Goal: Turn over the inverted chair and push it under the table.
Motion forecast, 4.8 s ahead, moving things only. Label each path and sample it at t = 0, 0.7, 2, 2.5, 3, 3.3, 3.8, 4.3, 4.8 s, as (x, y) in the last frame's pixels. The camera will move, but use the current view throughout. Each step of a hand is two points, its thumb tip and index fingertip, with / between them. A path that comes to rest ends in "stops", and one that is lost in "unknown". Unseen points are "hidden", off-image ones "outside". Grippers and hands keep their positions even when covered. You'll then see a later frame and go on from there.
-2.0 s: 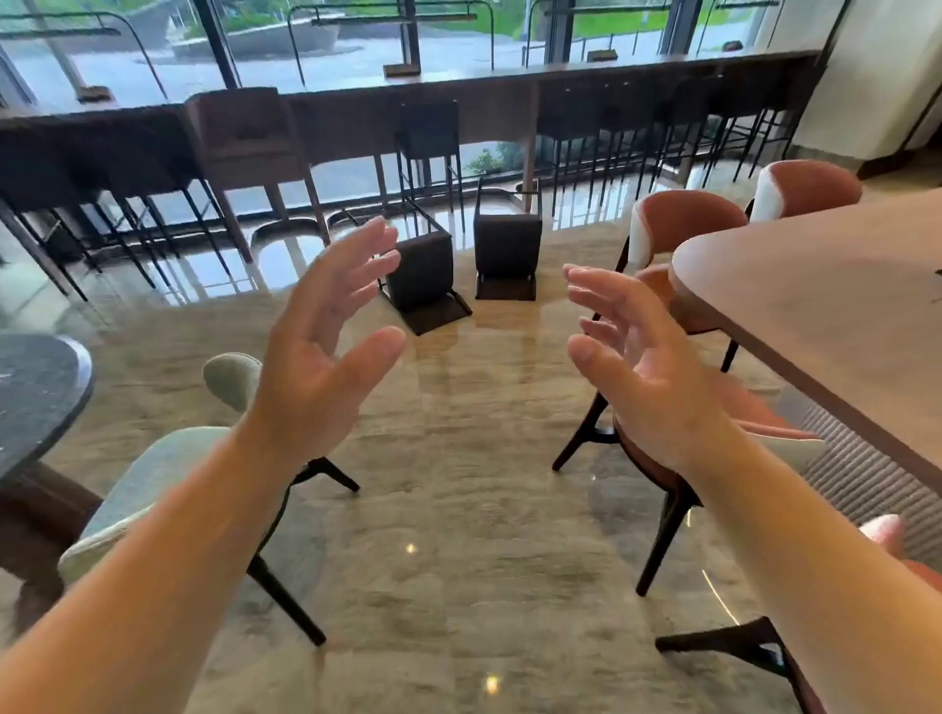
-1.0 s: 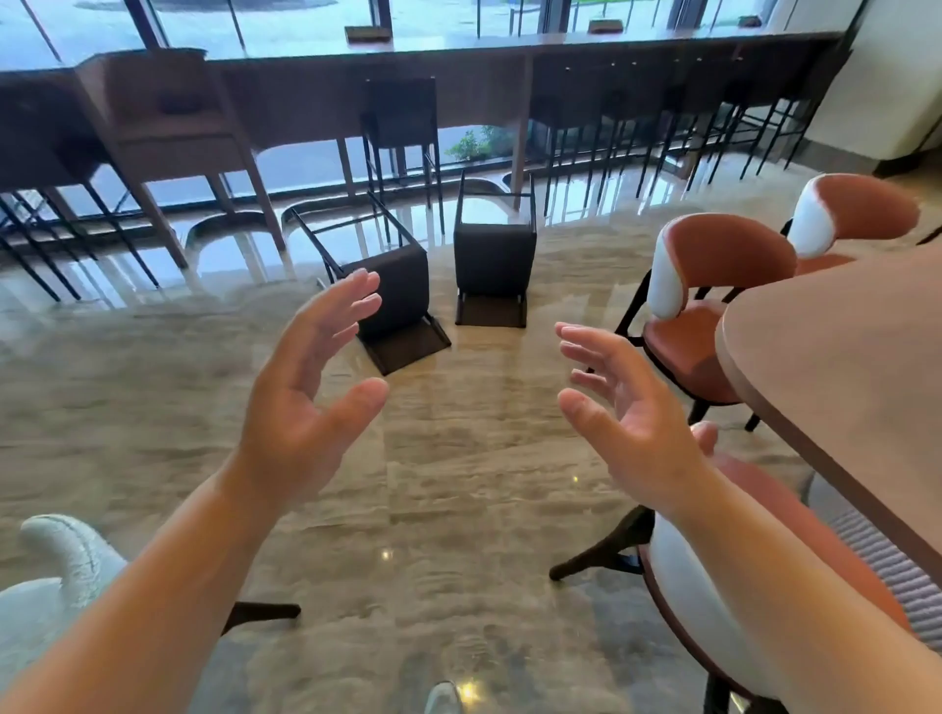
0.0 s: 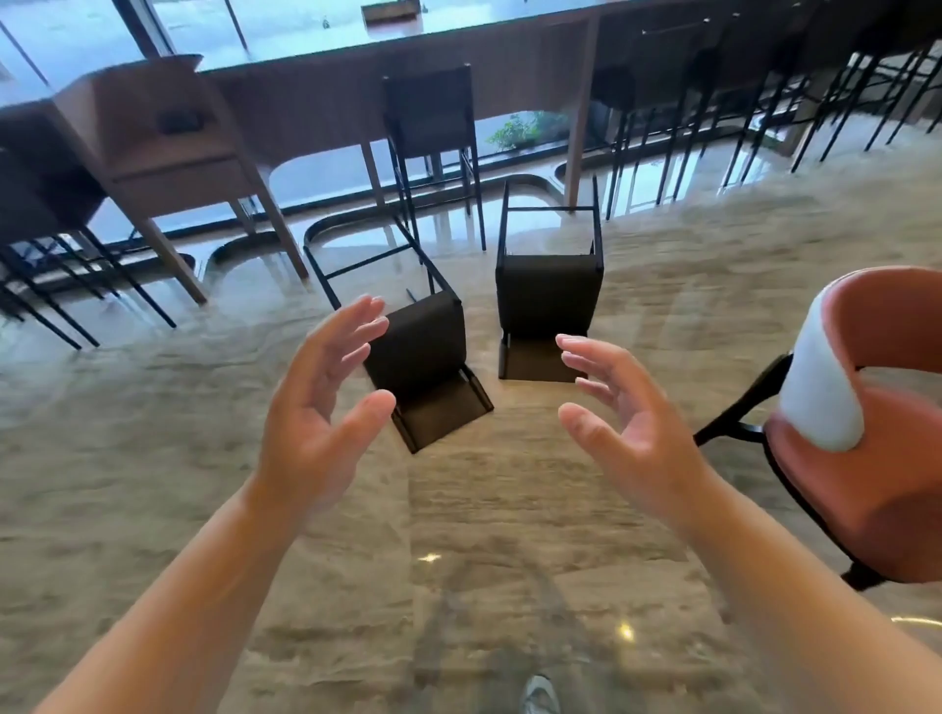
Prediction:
left hand: (386, 381)/(376, 297) (388, 195)/(380, 160) (426, 317)/(420, 310) (422, 399)/(416, 400) (416, 417)/(397, 411) (414, 421)/(394, 409) (427, 414)/(402, 415) (447, 435)/(432, 418) (442, 431)/(438, 412)
right hand: (560, 405)/(555, 341) (472, 204)/(474, 190) (450, 314)/(449, 312) (465, 384)/(468, 379) (474, 392)/(469, 379) (470, 396)/(466, 377) (466, 400)/(466, 380) (477, 416)/(474, 399) (471, 416)/(456, 401)

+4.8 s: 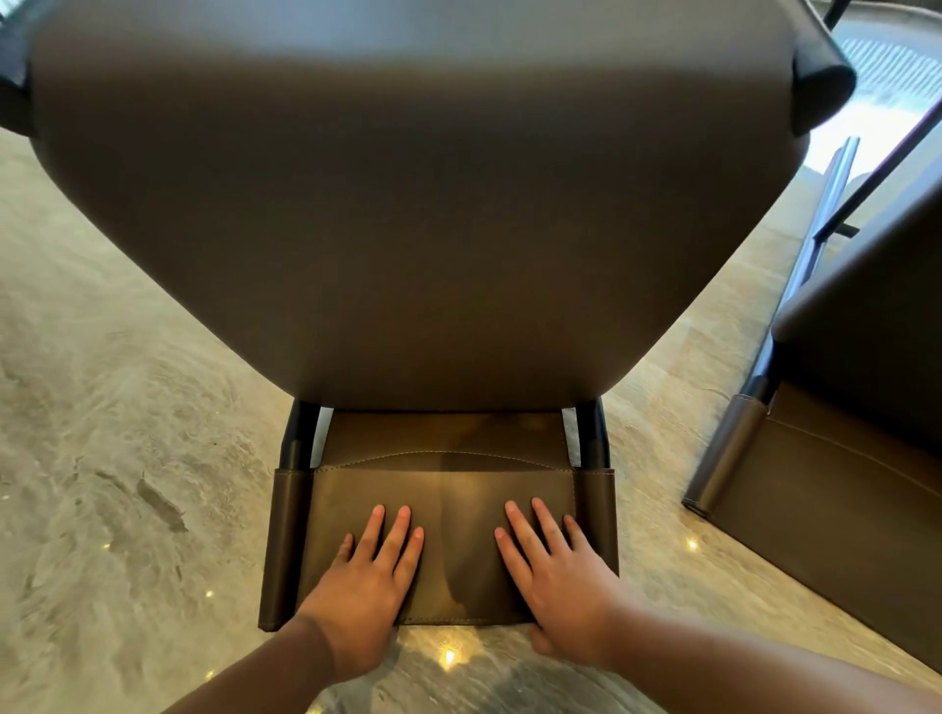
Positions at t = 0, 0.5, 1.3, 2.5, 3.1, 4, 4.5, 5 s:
dark brown leather bar chair: (434, 218) (437, 212) outside outside outside outside outside outside
left hand: (394, 604)/(420, 522) (387, 609)/(428, 534) (212, 417)/(379, 321) unknown
right hand: (520, 616)/(499, 522) (500, 609)/(479, 535) (612, 425)/(458, 317) unknown

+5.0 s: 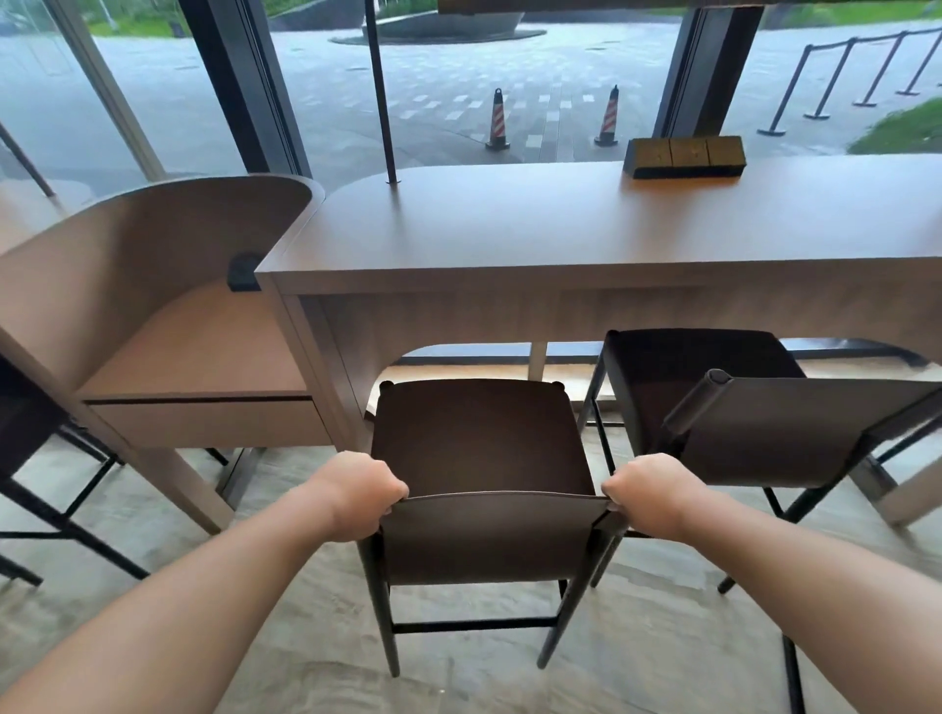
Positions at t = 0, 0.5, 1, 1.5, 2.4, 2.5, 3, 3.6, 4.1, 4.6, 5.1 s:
dark brown leather bar chair: (478, 446) (480, 420) (465, 421) (454, 419) (457, 399) (458, 398) (464, 397) (471, 390) (475, 396) (475, 390) (470, 388)
left hand: (371, 497)/(380, 500) (369, 414)/(380, 420) (319, 430)/(395, 392) (300, 411)/(370, 390) (300, 391)/(356, 338) (311, 408)/(369, 348) (364, 389)/(399, 367) (338, 391)/(384, 362) (355, 407)/(391, 385) (364, 388)/(393, 375) (351, 400)/(388, 376)
right hand: (630, 495)/(633, 505) (596, 447)/(602, 453) (563, 425)/(517, 389) (552, 440)/(481, 387) (536, 412)/(477, 368) (549, 402)/(491, 362) (571, 378)/(519, 359) (554, 426)/(507, 390) (580, 424)/(527, 384) (575, 416)/(528, 376) (560, 405)/(523, 368)

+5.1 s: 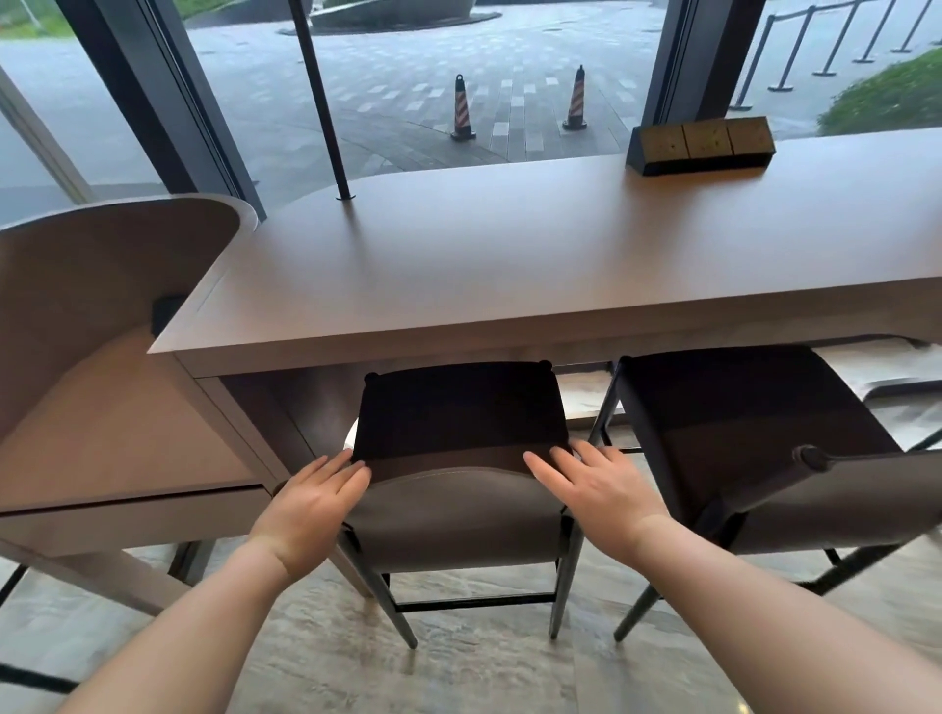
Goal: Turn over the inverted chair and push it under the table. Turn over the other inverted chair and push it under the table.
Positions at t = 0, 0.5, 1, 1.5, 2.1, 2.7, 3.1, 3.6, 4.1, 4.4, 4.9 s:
left hand: (302, 525)/(353, 480) (515, 526)/(500, 442) outside unknown
right hand: (596, 506)/(540, 455) (583, 528)/(584, 455) unknown

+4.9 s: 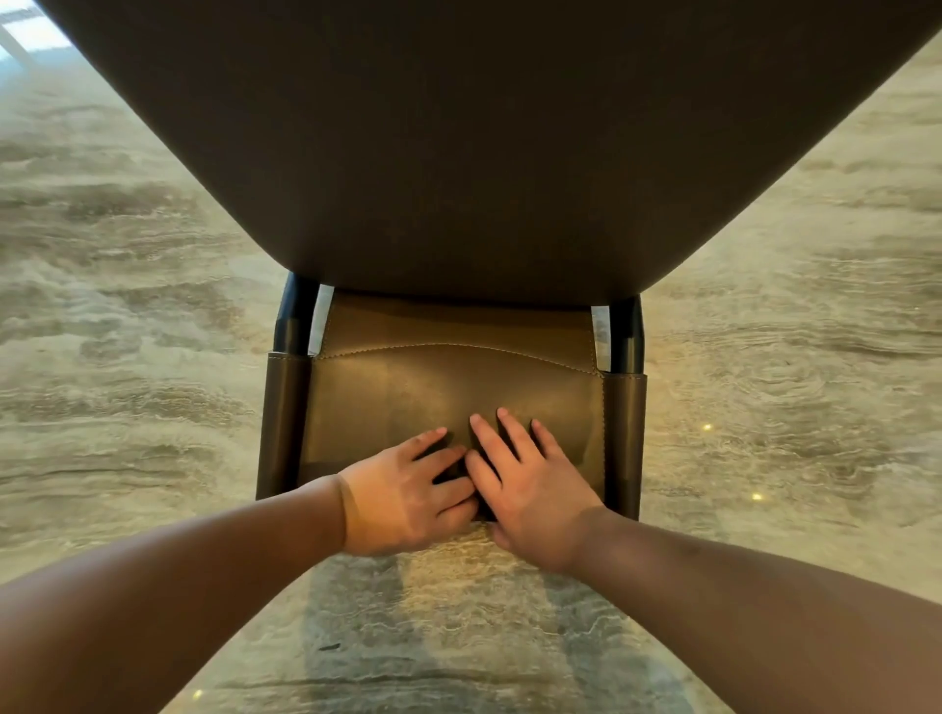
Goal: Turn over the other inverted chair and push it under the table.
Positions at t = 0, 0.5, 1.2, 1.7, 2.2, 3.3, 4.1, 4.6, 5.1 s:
dark brown leather bar chair: (471, 135) (470, 111) outside hidden hidden hidden hidden hidden hidden
left hand: (449, 511)/(460, 497) (413, 502)/(456, 423) (396, 506)/(471, 423) unknown
right hand: (492, 523)/(472, 445) (522, 515)/(473, 430) (557, 513)/(480, 432) unknown

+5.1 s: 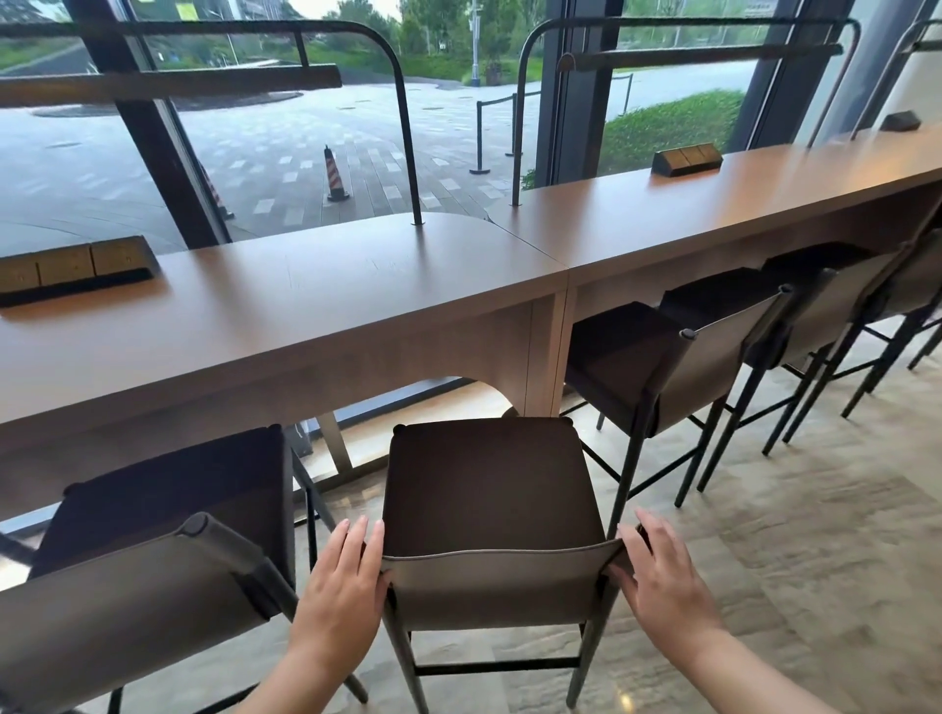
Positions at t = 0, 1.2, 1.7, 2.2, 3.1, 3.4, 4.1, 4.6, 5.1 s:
dark brown leather bar chair: (493, 493) (504, 497) (488, 535) (470, 580) (459, 682) outside (446, 575) (428, 485) (472, 453)
right hand: (617, 553)/(628, 533) (645, 544)/(627, 537) unknown

